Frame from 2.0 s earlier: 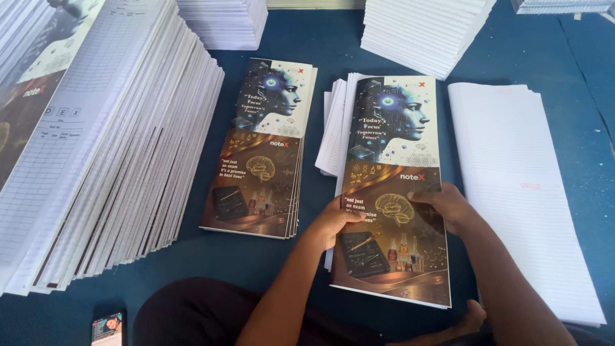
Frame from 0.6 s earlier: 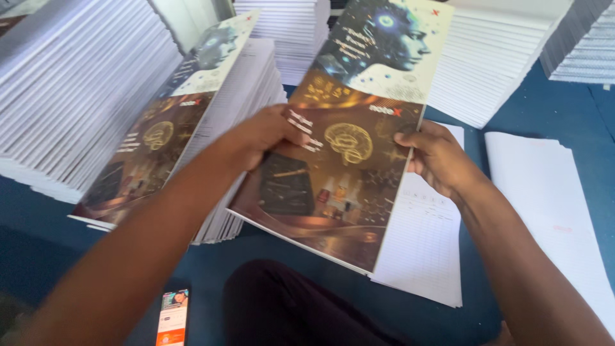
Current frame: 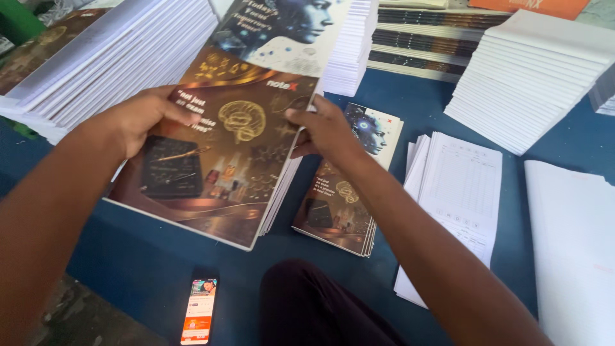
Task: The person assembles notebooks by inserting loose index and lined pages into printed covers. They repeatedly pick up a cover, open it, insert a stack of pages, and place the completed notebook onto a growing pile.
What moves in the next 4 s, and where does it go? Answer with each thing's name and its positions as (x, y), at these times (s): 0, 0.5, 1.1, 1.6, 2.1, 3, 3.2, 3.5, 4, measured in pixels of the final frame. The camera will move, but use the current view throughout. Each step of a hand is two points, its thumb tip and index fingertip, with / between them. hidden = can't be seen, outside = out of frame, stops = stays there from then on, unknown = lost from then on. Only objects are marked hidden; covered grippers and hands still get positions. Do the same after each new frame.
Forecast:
assembled notebook with printed cover: (245, 101) (232, 128) (234, 131) (233, 129) (232, 114) (221, 110) stops
left hand: (199, 118)/(200, 99) (186, 141)/(190, 126) (189, 143)/(190, 138) (192, 146)/(190, 102) (211, 114)/(219, 96) (430, 179)/(431, 161) (434, 203)/(430, 188) (425, 227)/(416, 213) (418, 242)/(407, 227)
right hand: (291, 111)/(287, 106) (258, 140)/(260, 133) (261, 143)/(274, 144) (258, 143)/(273, 141) (310, 138)/(327, 133) (485, 212)/(489, 211) (501, 234)/(508, 233) (502, 262)/(518, 259) (489, 260)/(510, 253)

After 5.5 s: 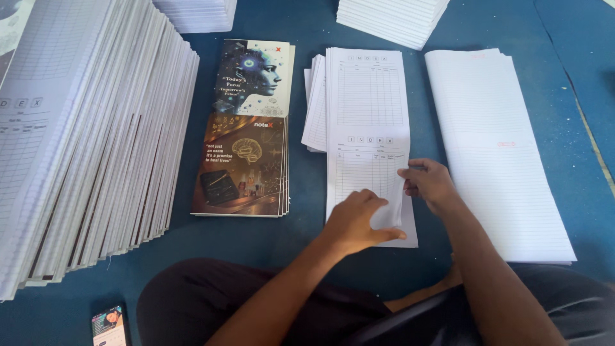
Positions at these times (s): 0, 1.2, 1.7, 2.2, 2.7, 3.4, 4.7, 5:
folded index sheet: (368, 144) (371, 146) (360, 154) (341, 143) (343, 149) stops
folded bundle of lined pages: (494, 149) (494, 149) (494, 149) (494, 149) (494, 149) (499, 150) (470, 142) (455, 141)
left hand: (398, 233)/(383, 206) (360, 181)/(353, 181) (303, 179)/(300, 174) (259, 200)/(251, 187) (283, 195)/(269, 196) (331, 182)/(327, 174) (437, 196)/(437, 194) (420, 182)/(420, 186)
right hand: (400, 170)/(408, 165) (395, 185)/(418, 175) (402, 185)/(412, 183) (417, 176)/(424, 175) (405, 174)/(428, 168) (441, 190)/(460, 186) (437, 155)/(452, 155) (474, 156)/(501, 168)

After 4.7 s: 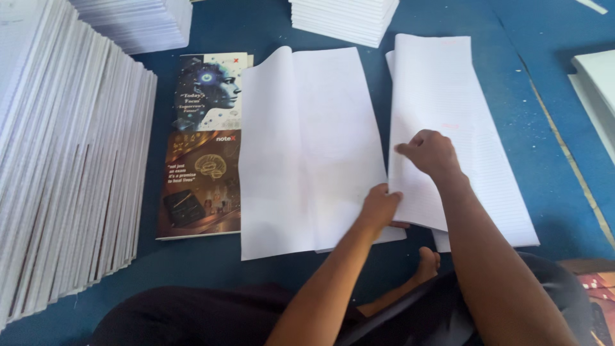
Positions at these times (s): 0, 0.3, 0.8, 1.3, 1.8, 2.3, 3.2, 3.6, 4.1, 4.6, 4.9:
folded index sheet: (309, 152) (309, 152) (309, 152) (309, 152) (285, 154) (291, 152) (301, 142) (341, 145) (340, 142) (328, 142) (330, 138)
folded bundle of lined pages: (437, 133) (425, 132) (420, 137) (419, 118) (357, 128) (349, 137) (352, 140) (373, 116) hidden hidden hidden
left hand: (400, 192)/(401, 190) (382, 180)/(384, 183) (370, 182)/(373, 187) (301, 187)/(295, 191) (275, 189)/(224, 179) (285, 174)/(263, 178) (301, 157)/(286, 120) (323, 179)/(323, 159) (290, 154)/(284, 147) (274, 142)/(288, 139) (281, 140)/(293, 141)
right hand: (398, 151)/(414, 150) (434, 148)/(462, 158) (442, 135)/(449, 141) (441, 123)/(447, 108) (374, 130)/(378, 114) (362, 135)/(370, 124) (362, 140)/(369, 130) (366, 140)/(370, 131) (358, 137)/(361, 131) (350, 135)/(351, 129) (350, 134)/(348, 128)

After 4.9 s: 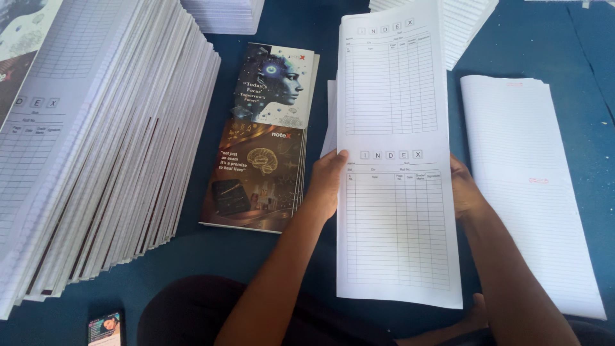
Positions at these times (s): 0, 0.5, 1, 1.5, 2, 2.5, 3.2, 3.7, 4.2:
folded index sheet: (396, 159) (392, 161) (391, 160) (390, 158) (390, 159) (390, 160) (386, 164) (378, 158) (387, 163)
left hand: (346, 152)/(355, 154) (339, 150)/(339, 134) (338, 147)/(333, 130) (338, 147)/(333, 130) (337, 146)/(333, 130) (337, 147)/(335, 131) (350, 156)/(350, 151) (344, 148)/(350, 144) (349, 150)/(355, 147)
right hand: (421, 159)/(416, 152) (416, 160)/(415, 152) (417, 159)/(412, 156) (415, 162)/(412, 158) (413, 166)/(411, 157) (413, 165)/(410, 162) (409, 166)/(412, 159) (398, 172)/(404, 161) (477, 150)/(409, 156)

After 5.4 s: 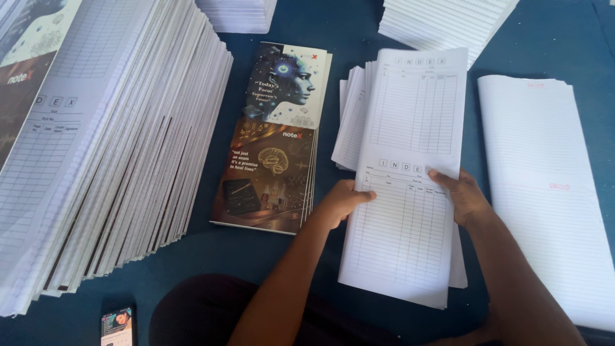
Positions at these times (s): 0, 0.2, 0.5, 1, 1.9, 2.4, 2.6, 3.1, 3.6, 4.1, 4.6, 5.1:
folded index sheet: (407, 173) (405, 179) (405, 181) (403, 180) (400, 180) (401, 181) (402, 180) (401, 181) (402, 182) (425, 173) (490, 154) (508, 151)
printed noteX cover: (272, 133) (272, 133) (272, 133) (274, 134) (284, 144) (284, 146) (285, 145) (283, 129) (294, 98) (342, 125) (350, 133) (351, 135)
left hand: (374, 194)/(374, 194) (374, 197)/(374, 198) (375, 200)/(372, 201) (306, 180)/(275, 163) (317, 194)/(293, 165) (315, 232)/(333, 203) (311, 230)/(328, 214) (299, 200)/(299, 184) (287, 158)/(285, 161) (346, 195)/(342, 193) (370, 212)/(359, 216) (373, 216)/(361, 219)
right hand: (427, 171)/(432, 164) (425, 175)/(431, 172) (420, 180)/(423, 175) (419, 184)/(422, 177) (416, 184)/(420, 176) (416, 186)/(420, 177) (417, 186)/(420, 178) (417, 186)/(421, 179) (417, 185)/(417, 176) (448, 171)/(455, 157) (509, 159)/(506, 149) (530, 156)/(533, 136)

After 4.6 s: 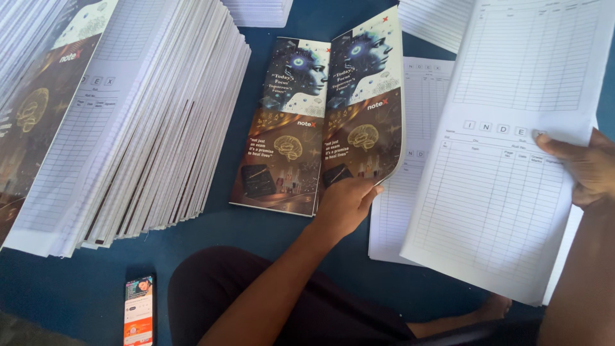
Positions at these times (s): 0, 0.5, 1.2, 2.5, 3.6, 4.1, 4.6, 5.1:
folded index sheet: (509, 135) (527, 130) (528, 124) (476, 106) hidden hidden hidden hidden
printed noteX cover: (363, 108) (364, 110) (361, 123) (405, 138) (404, 151) (407, 153) (406, 152) (407, 148)
left hand: (382, 189)/(371, 193) (385, 193)/(373, 196) (387, 193)/(373, 204) (440, 254)/(430, 239) (346, 145)/(349, 128) stops
right hand: (528, 138)/(526, 129) (550, 134)/(555, 115) (556, 129)/(561, 112) (456, 151)/(459, 139) (441, 159)/(438, 142) (446, 152)/(438, 153) (440, 155)/(435, 149) (441, 155)/(441, 148)

